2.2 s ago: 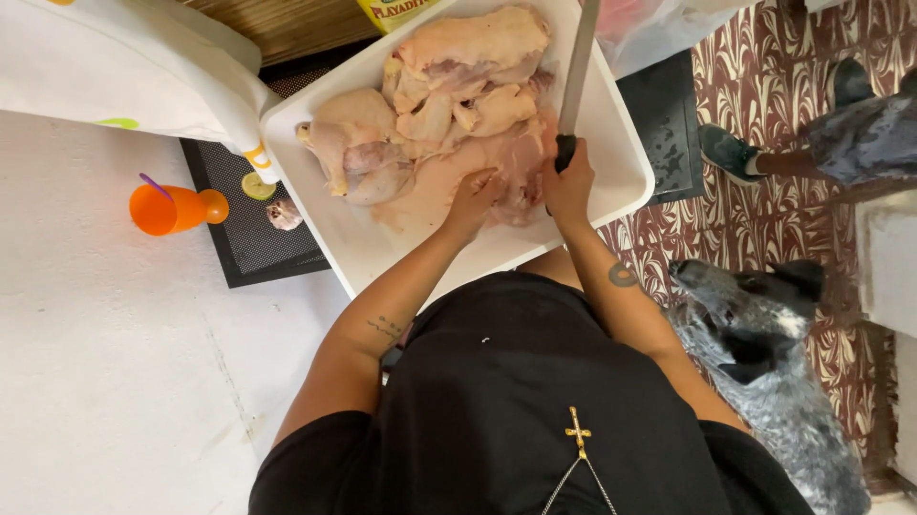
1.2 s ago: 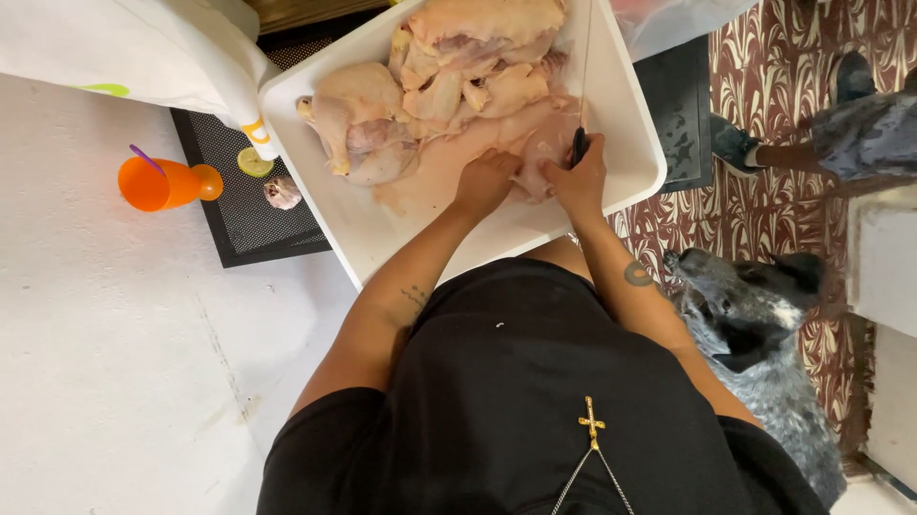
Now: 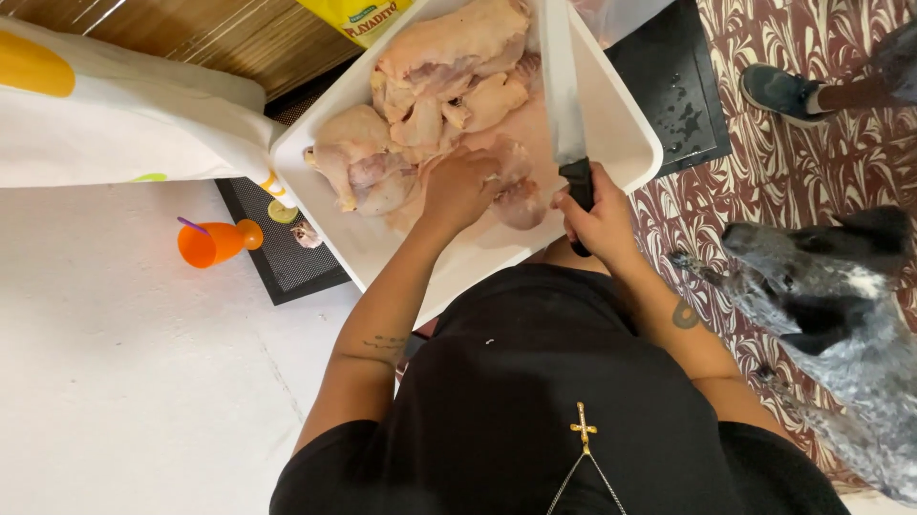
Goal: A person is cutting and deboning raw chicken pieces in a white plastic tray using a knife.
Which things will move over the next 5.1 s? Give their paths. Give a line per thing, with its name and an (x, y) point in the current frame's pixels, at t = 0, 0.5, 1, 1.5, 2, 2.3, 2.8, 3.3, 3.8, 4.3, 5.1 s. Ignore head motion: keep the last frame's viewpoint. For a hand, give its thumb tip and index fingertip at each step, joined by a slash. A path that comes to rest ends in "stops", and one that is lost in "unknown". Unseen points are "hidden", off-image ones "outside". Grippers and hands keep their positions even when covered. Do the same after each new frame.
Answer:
large black-handled knife: (567, 122) (512, 110) (558, 113) (537, 126) (554, 119) (529, 139) (520, 130) (538, 201) (487, 146) (473, 145) (592, 190)
skinless pink chicken thigh: (516, 189) (500, 190) (475, 179) (501, 167) (506, 180) (504, 201) (513, 172) (495, 162) (492, 176) (491, 180) (472, 186)
left hand: (500, 183)/(498, 179) (483, 194)/(494, 197) (453, 209)/(433, 180) (490, 212)/(481, 196) (493, 191)/(490, 191) (502, 179)/(502, 179) (512, 158)/(505, 161) (476, 160)/(471, 158) (482, 169)/(470, 167) (471, 168)/(468, 170) (430, 196)/(429, 158)
right hand: (561, 193)/(565, 164) (513, 207)/(534, 156) (548, 191)/(568, 151) (528, 200)/(550, 162) (540, 187)/(563, 154) (548, 200)/(558, 157) (543, 190)/(544, 147) (579, 253)/(561, 210) (519, 196)/(512, 156) (509, 192)/(497, 153) (612, 244)/(610, 196)

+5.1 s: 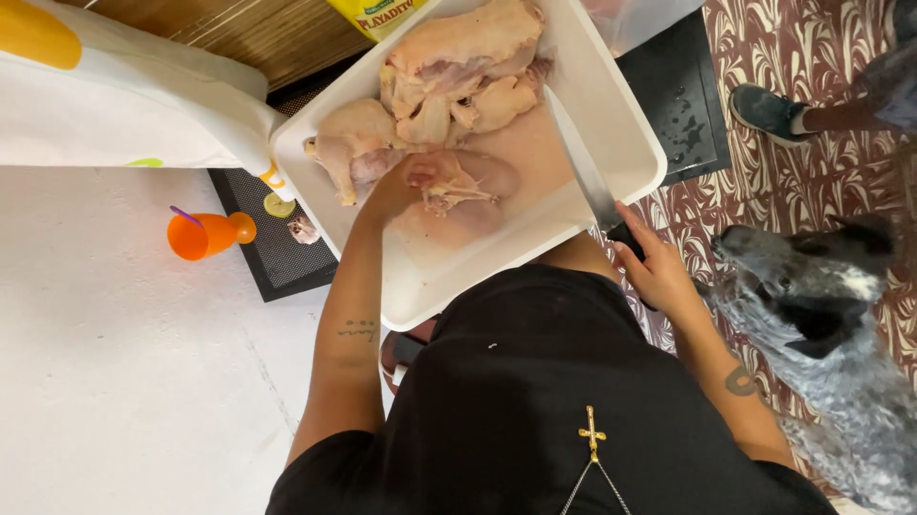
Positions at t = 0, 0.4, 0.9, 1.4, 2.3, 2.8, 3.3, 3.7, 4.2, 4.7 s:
large black-handled knife: (598, 195) (601, 189) (597, 180) (573, 144) (573, 129) (512, 147) (484, 163) (484, 171) (553, 180) (479, 169)
skinless pink chicken thigh: (474, 187) (480, 187) (487, 188) (510, 173) (504, 184) stops
left hand: (432, 196)/(431, 157) (475, 207)/(477, 181) (481, 182)/(482, 186) (483, 188)/(498, 183) (480, 160)/(477, 160) (484, 178)/(478, 184) (485, 193)/(489, 194) (481, 193)/(489, 197) stops
right hand: (616, 249)/(615, 202) (620, 248)/(620, 198) (613, 235)/(616, 188) (599, 200)/(595, 152) (599, 184)/(590, 133) (553, 183)/(531, 147) (520, 186)/(495, 156) (523, 193)/(497, 167) (602, 191)/(564, 173) (518, 195)/(489, 168)

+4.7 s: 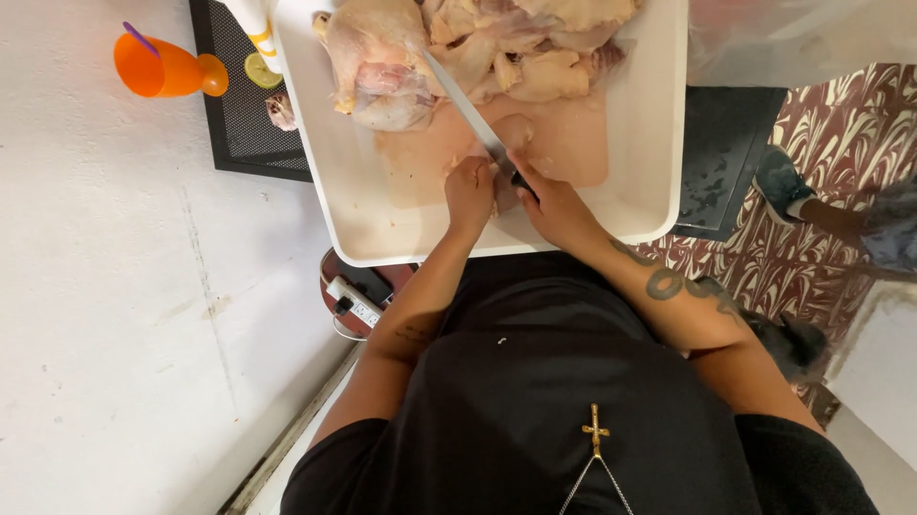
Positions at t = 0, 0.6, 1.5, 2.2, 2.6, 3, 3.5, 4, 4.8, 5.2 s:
large black-handled knife: (494, 146) (567, 164) (601, 153) (481, 150) (535, 205) (468, 159) (513, 209) (451, 166) (577, 180) (592, 189)
skinless pink chicken thigh: (507, 164) (514, 160) (517, 153) (490, 163) (495, 156) (479, 164) (475, 161) (470, 162) (453, 164) (463, 161)
left hand: (481, 165)/(488, 172) (478, 169)/(487, 170) (507, 164)/(503, 164) (481, 167)/(485, 159) (472, 172)/(475, 162) (474, 171)/(481, 176) (451, 178)/(457, 180) (452, 177)/(459, 180) (428, 223)/(408, 190) (449, 186)/(430, 184)
right hand: (521, 191)/(506, 149) (594, 219)/(592, 175) (619, 215)/(625, 166) (508, 181)/(490, 146) (579, 235)/(553, 199) (505, 195)/(484, 158) (553, 235)/(527, 201) (487, 199)/(466, 165) (619, 230)/(597, 183) (632, 237)/(614, 191)

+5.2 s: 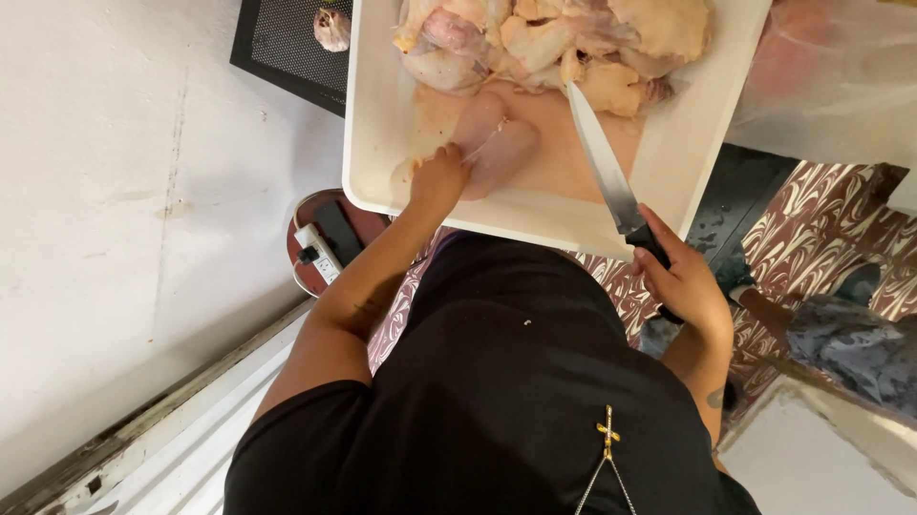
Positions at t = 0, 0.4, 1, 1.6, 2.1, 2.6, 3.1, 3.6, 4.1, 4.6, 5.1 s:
large black-handled knife: (620, 199) (604, 197) (511, 148) (571, 185) (508, 139) (533, 141) (553, 196) (503, 144) (536, 149) (483, 160) (591, 180)
skinless pink chicken thigh: (491, 145) (501, 145) (500, 184) (495, 164) (489, 169) (490, 163) (495, 163) (498, 162) (483, 162) (464, 182) (461, 139)
left hand: (470, 164)/(451, 156) (475, 158)/(477, 159) (494, 168)/(483, 178) (478, 150)/(475, 159) (484, 145)/(474, 154) (480, 145)/(471, 154) (480, 144)/(477, 156) (481, 140)/(474, 155) (459, 151)/(449, 165) (455, 144)/(450, 160) (416, 122)/(413, 135)
right hand: (644, 252)/(639, 207) (624, 247)/(621, 203) (539, 176)/(526, 145) (604, 214)/(584, 179) (532, 169)/(518, 132) (556, 175)/(546, 136) (585, 219)/(565, 187) (528, 171)/(516, 137) (559, 183)/(549, 145) (509, 187)/(494, 156) (619, 221)/(607, 180)

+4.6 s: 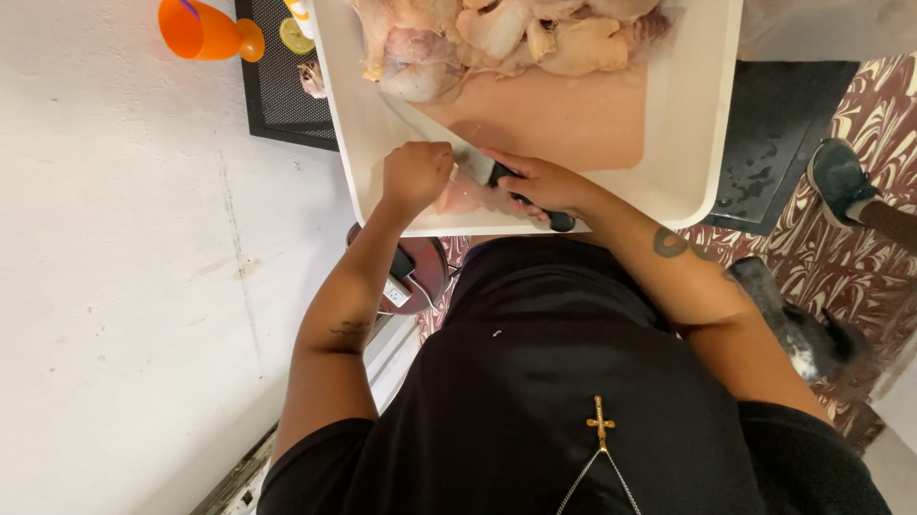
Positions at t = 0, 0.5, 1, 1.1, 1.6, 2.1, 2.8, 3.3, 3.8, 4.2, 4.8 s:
large black-handled knife: (473, 162) (585, 153) (615, 156) (619, 155) (634, 158) (569, 175) (544, 170) (528, 121) (589, 187) (516, 117) (605, 150)
skinless pink chicken thigh: (464, 186) (450, 146) (453, 147) (460, 145) (555, 133) (555, 130) (529, 128) (512, 130) (512, 128) (502, 139) (523, 126)
left hand: (444, 153)/(446, 169) (400, 144)/(405, 156) (440, 167)/(418, 152) (463, 173)/(425, 125) (540, 195)/(509, 138) (513, 173)/(501, 172) (500, 146)/(488, 138) (490, 138)/(481, 138) (480, 128)/(471, 126) (486, 128)/(474, 124) (485, 112)/(485, 106)
right hand: (505, 182)/(484, 154) (625, 191)/(604, 148) (652, 200)/(635, 152) (657, 203)/(643, 151) (667, 209)/(655, 159) (594, 212)/(583, 169) (572, 205)/(554, 167) (549, 161)/(545, 116) (623, 225)/(608, 185) (536, 156)/(529, 113) (629, 200)/(623, 151)

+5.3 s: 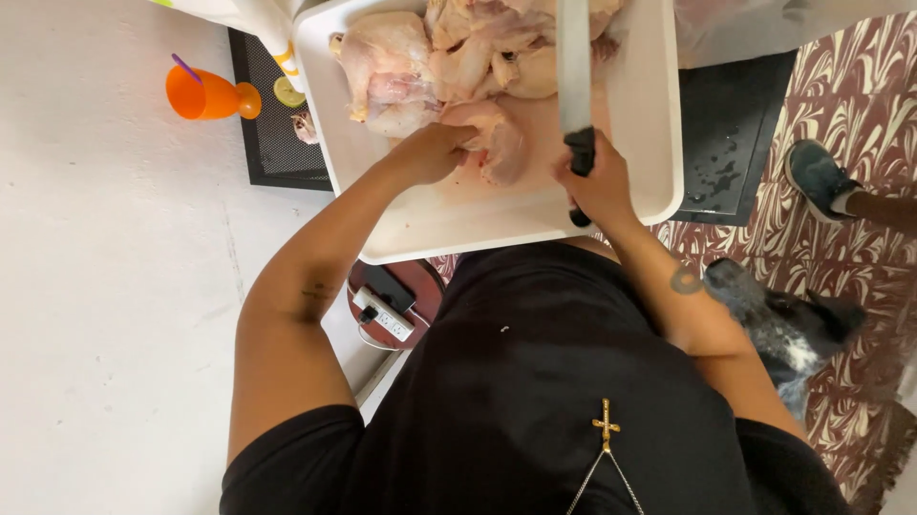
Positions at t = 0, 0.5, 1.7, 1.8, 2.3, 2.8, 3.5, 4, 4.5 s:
large black-handled knife: (576, 97) (497, 77) (472, 104) (478, 105) (516, 122) (487, 141) (468, 139) (453, 117) (464, 144)
skinless pink chicken thigh: (490, 140) (477, 136) (459, 160) (459, 161) (460, 162) (460, 153) (438, 137) (434, 138) (428, 130)
left hand: (461, 153)/(465, 159) (495, 144)/(464, 118) (461, 175)/(467, 149) (459, 164)/(466, 156) (437, 137)/(442, 139) (441, 120)/(446, 132) (436, 113)/(439, 131) (433, 111)/(437, 125) (429, 100)/(436, 116)
right hand: (556, 164)/(566, 146) (490, 135)/(504, 122) (466, 168)/(487, 145) (479, 165)/(489, 151) (518, 181)/(523, 170) (501, 188)/(509, 134) (483, 184)/(488, 138) (466, 158)/(471, 111) (481, 184)/(482, 136)

